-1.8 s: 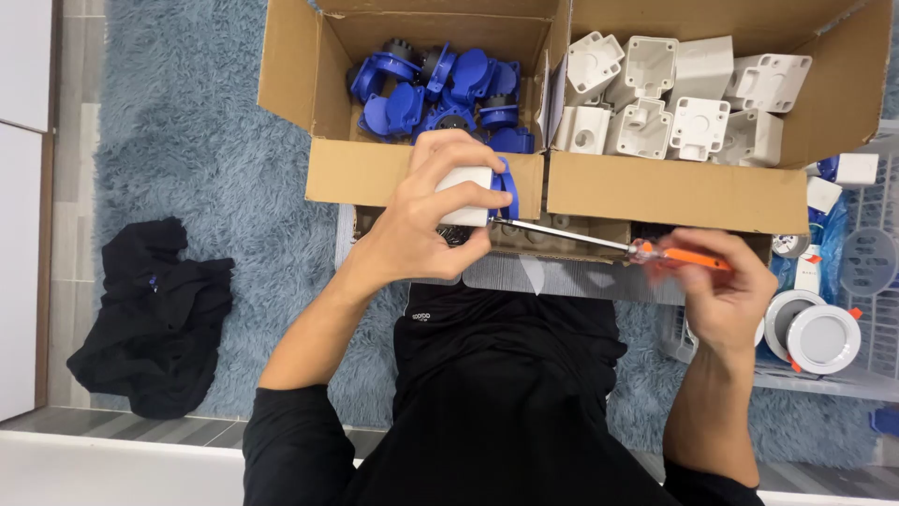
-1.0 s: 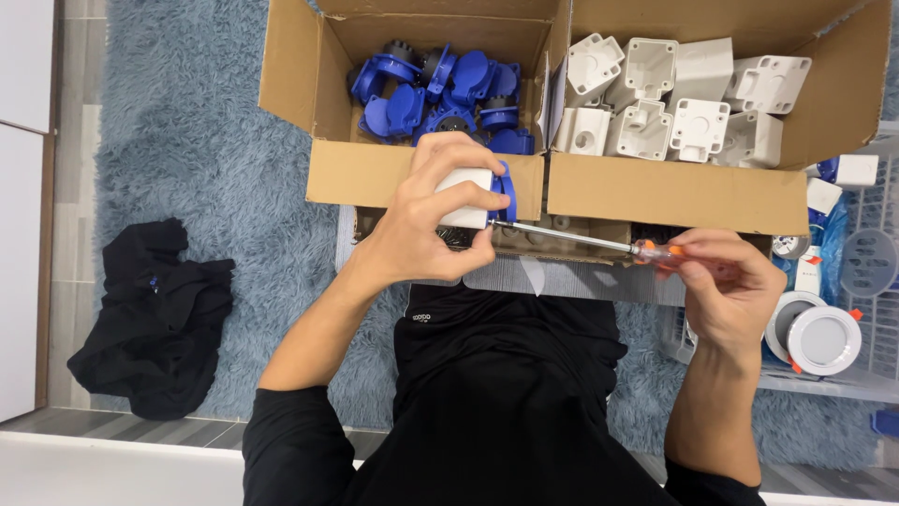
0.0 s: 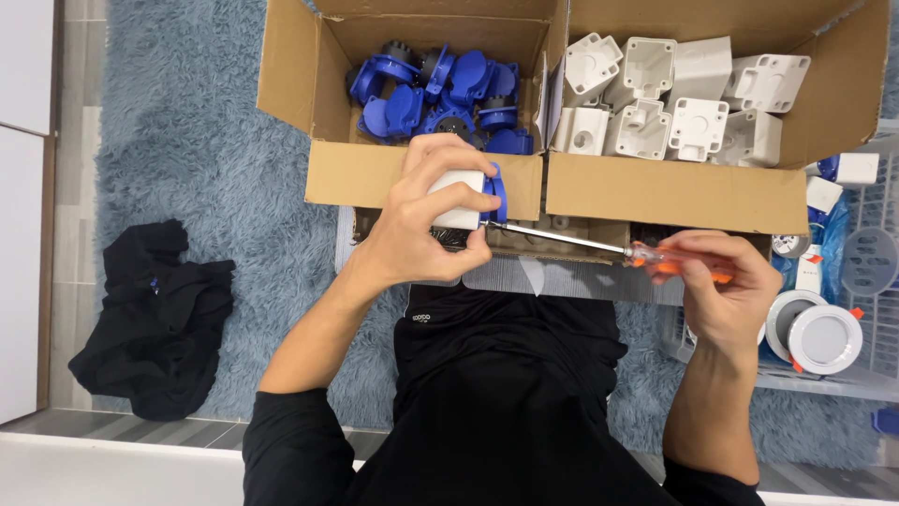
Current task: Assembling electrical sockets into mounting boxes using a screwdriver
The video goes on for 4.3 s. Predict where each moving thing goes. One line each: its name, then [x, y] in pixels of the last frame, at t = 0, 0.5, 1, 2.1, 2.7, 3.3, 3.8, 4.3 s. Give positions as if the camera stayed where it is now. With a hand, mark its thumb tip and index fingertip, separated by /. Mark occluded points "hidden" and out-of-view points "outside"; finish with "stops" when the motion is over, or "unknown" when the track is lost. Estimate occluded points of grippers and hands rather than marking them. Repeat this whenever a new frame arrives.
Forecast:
orange-handled screwdriver: [632, 253] [628, 255] [616, 251] [547, 291] [541, 272] stops
blue flip-lid socket: [494, 195] [478, 201] [405, 201] [452, 284] [533, 303] [564, 315] [535, 294] [556, 289]
white mounting box: [457, 200] [438, 208] [375, 217] [475, 313] [531, 314] [588, 326] [804, 299] [747, 282]
left hand: [476, 220]/[492, 210] [473, 221]/[475, 219] [410, 218]/[409, 228] [450, 331]/[455, 238] [546, 344]/[536, 272] [573, 351]/[580, 310] [535, 330]/[512, 279] [558, 326]/[547, 264]
right hand: [685, 257]/[685, 244] [678, 279]/[682, 261] [665, 274]/[670, 256] [572, 301]/[576, 283] [575, 295]/[578, 289] [575, 346]/[597, 281] [776, 313]/[846, 279] [720, 316]/[789, 254]

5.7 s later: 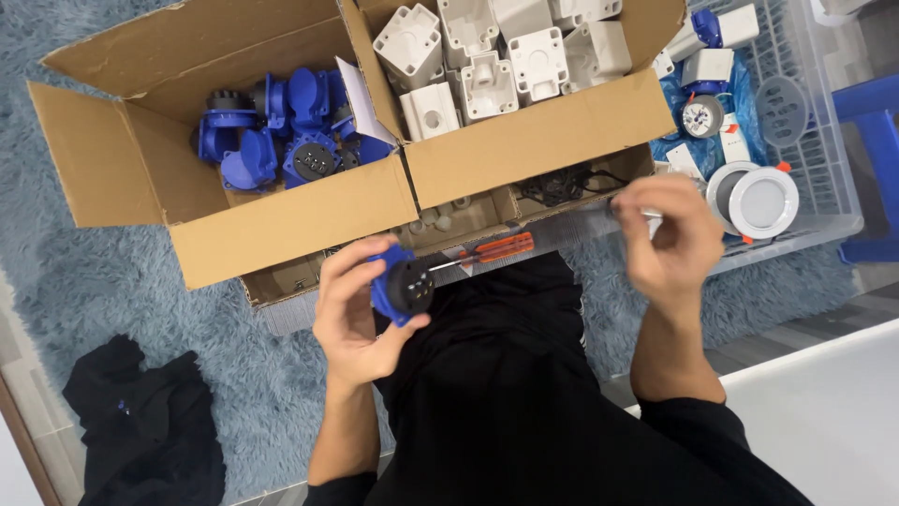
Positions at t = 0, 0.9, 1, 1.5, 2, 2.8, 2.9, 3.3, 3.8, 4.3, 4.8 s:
orange-handled screwdriver: [471, 257] [476, 254] [478, 266] [534, 263] [529, 254] [534, 256] [529, 252] [519, 256] [533, 245] [534, 240] [523, 243]
blue flip-lid socket: [402, 285] [344, 295] [341, 297] [345, 290] [356, 288] [372, 278] [364, 278] [350, 279] [360, 269] [359, 264] [349, 264]
left hand: [432, 313]/[383, 264] [307, 319]/[337, 270] [305, 318]/[335, 269] [320, 298]/[344, 261] [335, 294]/[364, 257] [357, 270]/[383, 246] [347, 268]/[374, 247] [325, 270]/[345, 243] [333, 254]/[364, 242] [352, 263]/[366, 229] [325, 261]/[353, 229]
right hand: [620, 197]/[622, 203] [446, 275]/[428, 271] [451, 277]/[428, 279] [508, 270]/[481, 272] [490, 255]/[459, 265] [485, 262]/[463, 275] [481, 259]/[452, 268] [468, 264]/[441, 274] [470, 259]/[438, 266] [477, 243]/[456, 261] [468, 247]/[438, 261]

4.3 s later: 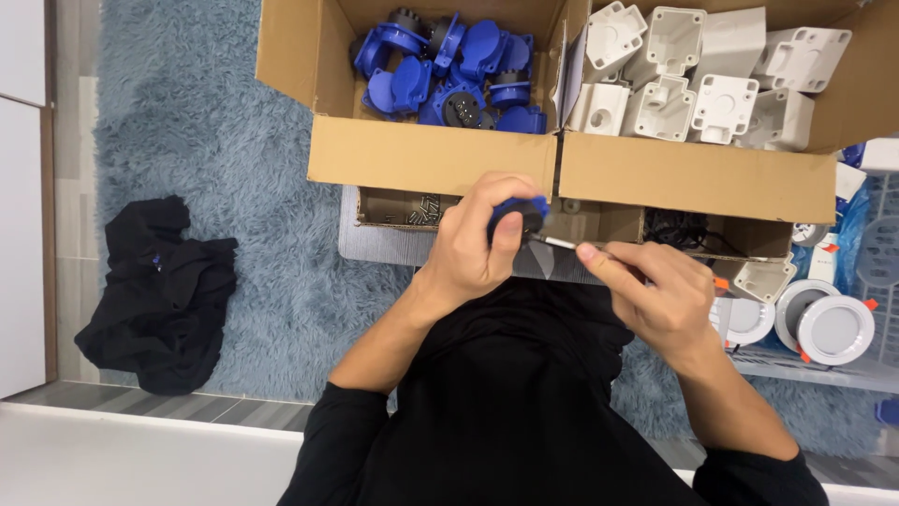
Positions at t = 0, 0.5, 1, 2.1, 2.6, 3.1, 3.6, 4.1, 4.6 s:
orange-handled screwdriver: [653, 267] [641, 266] [624, 275] [597, 294] [600, 305] [650, 285] [604, 310] [607, 302] [609, 304]
blue flip-lid socket: [518, 218] [511, 214] [511, 218] [539, 241] [536, 269] [537, 268] [542, 272] [532, 259] [544, 263]
left hand: [519, 214]/[535, 189] [498, 201]/[524, 184] [503, 201]/[529, 191] [516, 227]/[555, 197] [498, 223]/[544, 227] [507, 231]/[558, 248] [521, 249]/[562, 223] [551, 299]/[555, 224] [548, 299]/[556, 218]
right hand: [616, 247]/[584, 256] [604, 247]/[569, 248] [583, 257]/[559, 262] [535, 264]/[562, 230] [528, 302]/[560, 249] [630, 266]/[593, 244] [531, 299]/[580, 249] [587, 304]/[592, 244] [566, 274]/[570, 258]

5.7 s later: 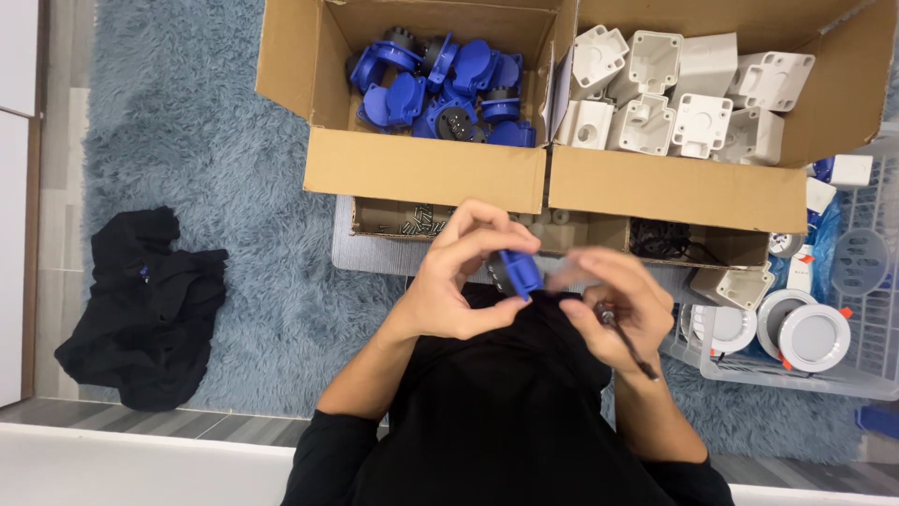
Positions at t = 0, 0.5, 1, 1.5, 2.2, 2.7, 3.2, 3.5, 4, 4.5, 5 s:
orange-handled screwdriver: [605, 313] [520, 336] [514, 302] stops
blue flip-lid socket: [514, 271] [469, 256] [470, 217] [404, 208] [401, 178] [401, 185] [482, 210] [523, 248] [539, 290] [541, 278] [483, 158]
left hand: [532, 306]/[534, 244] [450, 229]/[492, 218] [451, 254]/[479, 175] [356, 233]/[416, 166] [407, 217]/[411, 137] [350, 167]/[399, 164] [455, 208]/[508, 175] [499, 242]/[526, 217] [553, 318]/[554, 288] [536, 309]/[567, 272] [486, 198]/[500, 122]
right hand: [560, 298]/[579, 261] [482, 346]/[472, 327] [469, 306]/[473, 302] [468, 304]/[477, 301] [467, 305]/[479, 305] [467, 307]/[475, 303] [466, 304]/[474, 299] [483, 361]/[471, 325] [575, 295]/[547, 250] [550, 343]/[571, 262] [759, 322]/[774, 280]

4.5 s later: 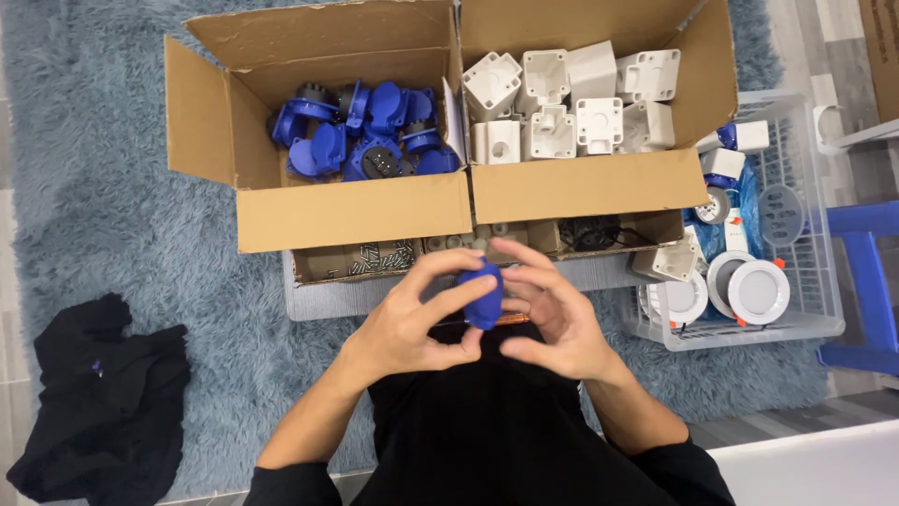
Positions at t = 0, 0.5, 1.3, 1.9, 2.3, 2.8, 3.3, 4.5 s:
blue flip-lid socket: [480, 292] [401, 191] [431, 132] stops
white mounting box: [667, 261] [667, 261] [667, 261] [763, 239] [724, 137] [684, 94] [698, 84] [603, 239]
left hand: [481, 323]/[495, 284] [409, 228]/[405, 158] [440, 316]/[443, 273] [508, 379]/[519, 349] [543, 399]/[557, 381] [542, 398]/[553, 382] [549, 399]/[558, 382] [539, 372]/[555, 333]
right hand: [499, 352]/[502, 272] [679, 292]/[683, 251] [639, 279]/[691, 220] [722, 263]/[787, 216] [687, 161]/[751, 79] [652, 111]/[691, 75] [649, 104]/[692, 118] [576, 293]/[639, 243]

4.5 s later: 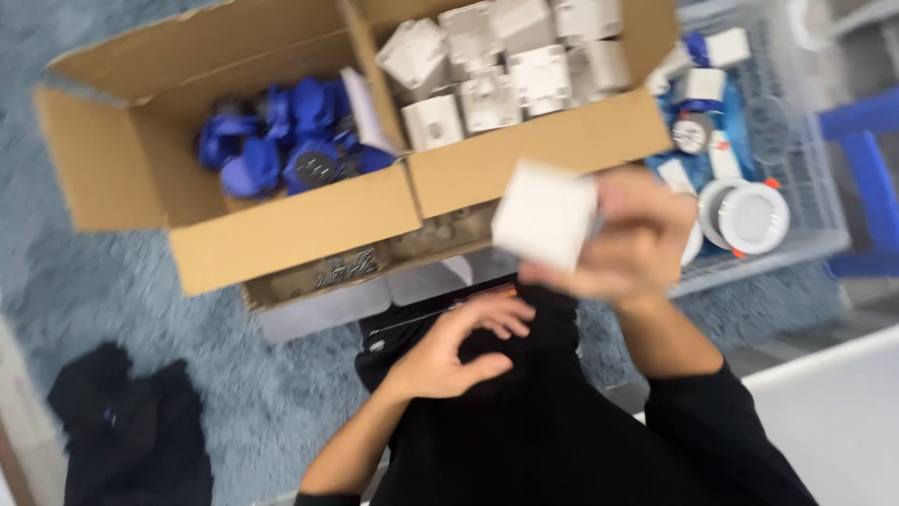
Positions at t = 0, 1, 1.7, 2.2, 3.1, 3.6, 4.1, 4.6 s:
white mounting box: [545, 215] [387, 290] [375, 293] [373, 300] [377, 302] [378, 300] [380, 303] [388, 312]
small white paper scrap: [459, 268] hidden [507, 286] [473, 284] hidden hidden hidden hidden
left hand: [510, 360]/[524, 314] [422, 318]/[355, 307] [412, 313]/[362, 269] [406, 326]/[360, 264] [406, 333]/[378, 264] [411, 334]/[380, 259] [411, 338]/[380, 263] [428, 337]/[391, 280]
right hand: [533, 273]/[589, 209] [464, 283]/[461, 281] [494, 281]/[496, 289] [457, 279]/[457, 280] [423, 312]/[415, 310] [413, 302]/[407, 311] [412, 311]/[407, 322] [421, 290]/[415, 297]

